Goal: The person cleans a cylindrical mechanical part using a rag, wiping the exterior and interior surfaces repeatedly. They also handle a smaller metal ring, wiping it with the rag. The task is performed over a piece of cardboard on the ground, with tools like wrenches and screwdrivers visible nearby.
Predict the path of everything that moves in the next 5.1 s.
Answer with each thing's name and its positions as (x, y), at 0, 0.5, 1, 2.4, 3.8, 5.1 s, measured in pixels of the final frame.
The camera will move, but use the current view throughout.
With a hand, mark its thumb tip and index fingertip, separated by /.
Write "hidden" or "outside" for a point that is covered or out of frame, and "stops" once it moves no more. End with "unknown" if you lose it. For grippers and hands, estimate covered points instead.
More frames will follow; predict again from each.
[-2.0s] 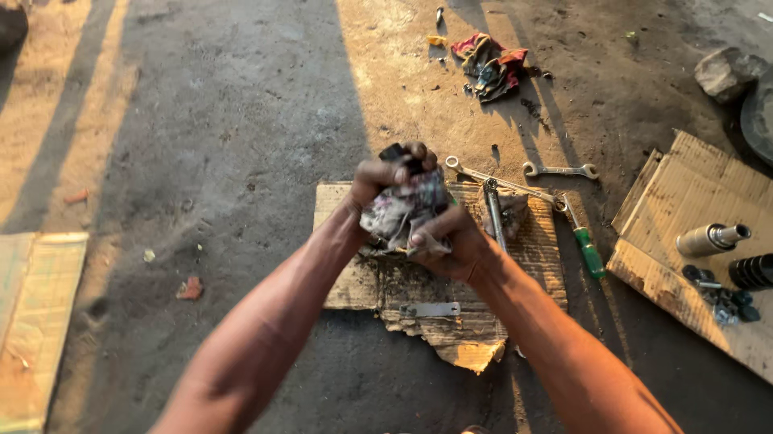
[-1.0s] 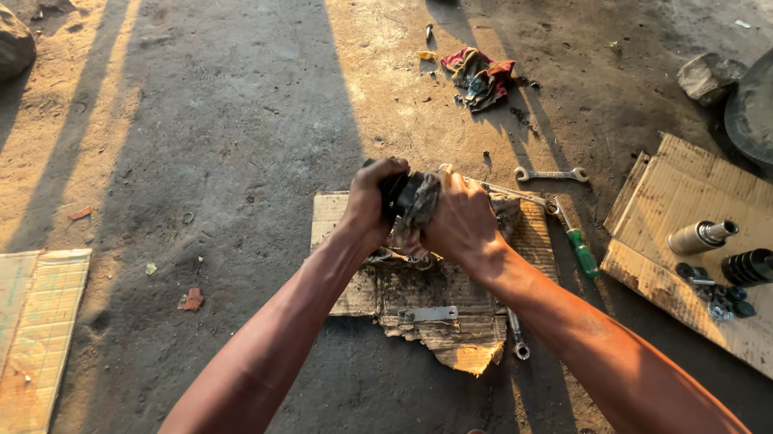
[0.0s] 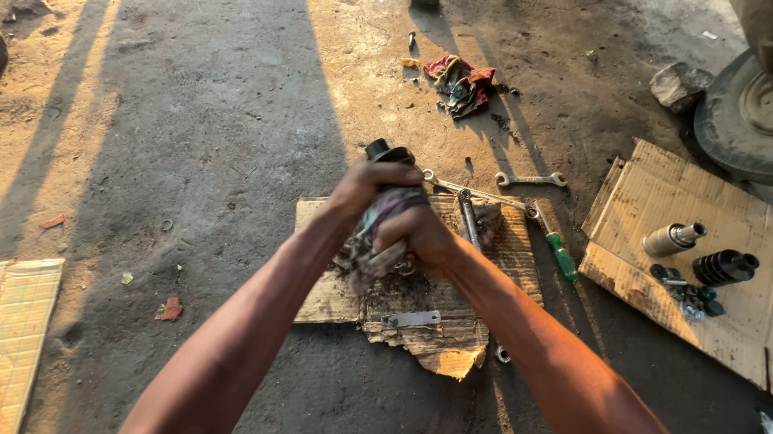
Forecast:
black ribbed rubber boot: (390, 163) (397, 182) (364, 169) (343, 179) (370, 172) (388, 203)
greasy grey and purple patterned rag: (380, 233) (400, 215) (380, 223) (428, 219) (376, 207) (398, 257)
left hand: (411, 171)/(417, 166) (409, 163)/(414, 176) (353, 153)/(369, 148) (319, 152)/(345, 156) (364, 140)/(380, 162) (399, 172)/(406, 179)
right hand: (385, 239)/(369, 224) (385, 243)/(380, 229) (398, 222)/(382, 218) (461, 175)/(434, 185) (374, 225)/(388, 190) (376, 246)/(371, 232)

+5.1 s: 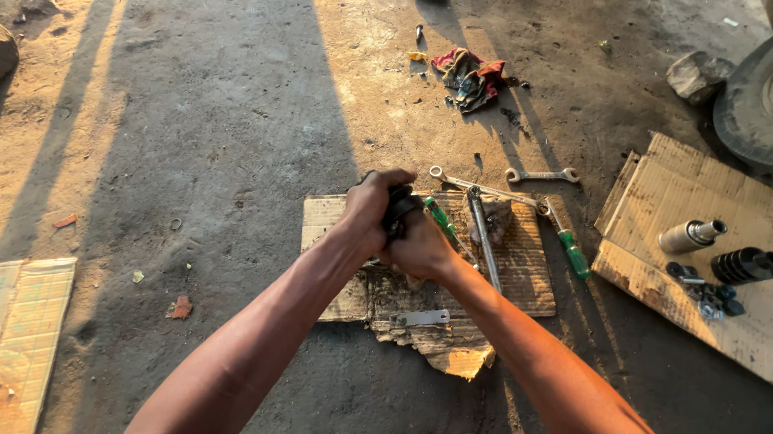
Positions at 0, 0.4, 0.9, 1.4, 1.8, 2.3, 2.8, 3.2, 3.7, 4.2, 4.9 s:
black ribbed rubber boot: (397, 205) (412, 176) (361, 152) (334, 169) (341, 167) (367, 168) (392, 196) (385, 195) (380, 167) (336, 178) (343, 172)
greasy grey and purple patterned rag: (407, 259) (392, 258) (379, 244) (425, 250) (418, 234) (417, 202) (393, 251) (369, 272) (375, 259) (420, 222) (426, 223)
left hand: (408, 174)/(415, 180) (410, 166)/(419, 182) (341, 132)/(374, 140) (303, 143)/(361, 156) (306, 143)/(359, 158) (344, 143)/(379, 161) (380, 167)/(393, 186) (392, 173)/(391, 194) (343, 143)/(382, 160) (310, 149)/(348, 172) (310, 155)/(360, 175)
right hand: (385, 249)/(380, 235) (395, 234)/(390, 211) (409, 236)/(386, 197) (423, 244)/(412, 215) (412, 224)/(410, 207) (413, 226)/(408, 192) (402, 213)/(425, 218) (381, 238)/(391, 237) (402, 223)/(385, 205) (437, 228)/(419, 211) (446, 186)/(433, 190)

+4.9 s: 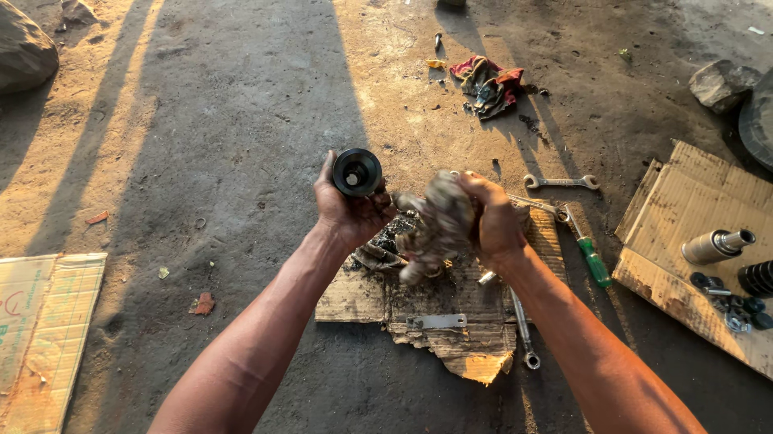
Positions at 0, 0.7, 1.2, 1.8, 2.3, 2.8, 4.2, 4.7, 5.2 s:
black ribbed rubber boot: (356, 172) (393, 191) (405, 201) (422, 189) (332, 167) (418, 213) (353, 189) (371, 195) (384, 195)
greasy grey and purple patterned rag: (437, 224) (401, 241) (397, 247) (417, 272) (456, 225) (442, 168) (439, 218) (378, 232) (369, 262)
left hand: (324, 155)/(373, 175) (368, 161)/(399, 179) (385, 168)/(408, 188) (410, 177)/(415, 192) (340, 168)/(351, 174) (417, 205)/(426, 202) (331, 156)/(360, 193) (358, 167)/(385, 189) (383, 165)/(399, 189)
right hand: (458, 187)/(446, 191) (419, 221)/(416, 216) (411, 237)/(415, 218) (402, 231)/(406, 201) (445, 178)/(444, 170) (436, 150)/(444, 133) (436, 206)/(438, 186) (385, 242)/(384, 206) (375, 214)/(386, 205)

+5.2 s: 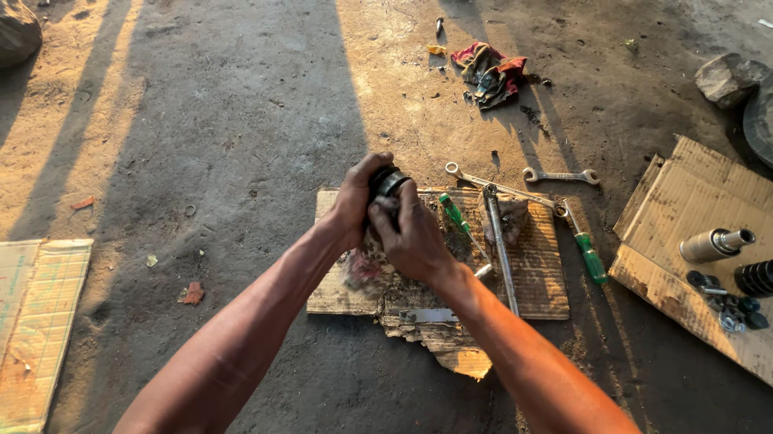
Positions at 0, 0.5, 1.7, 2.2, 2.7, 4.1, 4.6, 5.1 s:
black ribbed rubber boot: (385, 187) (380, 176) (367, 179) (384, 185) (381, 199) (389, 166) (342, 158) (377, 180)
greasy grey and purple patterned rag: (368, 256) (408, 205) (419, 198) (400, 222) (374, 268) (382, 258) (426, 223) (453, 197)
left hand: (385, 156)/(401, 182) (368, 144)/(389, 173) (355, 145)/(371, 160) (391, 162)/(390, 177) (395, 174)/(384, 182) (395, 152)/(398, 135) (322, 132)/(357, 131) (376, 159)/(380, 159)
right hand: (375, 207)/(388, 198) (401, 200)/(403, 181) (407, 203)/(415, 191) (398, 211)/(402, 208) (376, 228)/(373, 227) (391, 200)/(379, 201) (436, 204)/(419, 204) (393, 210)/(395, 198)

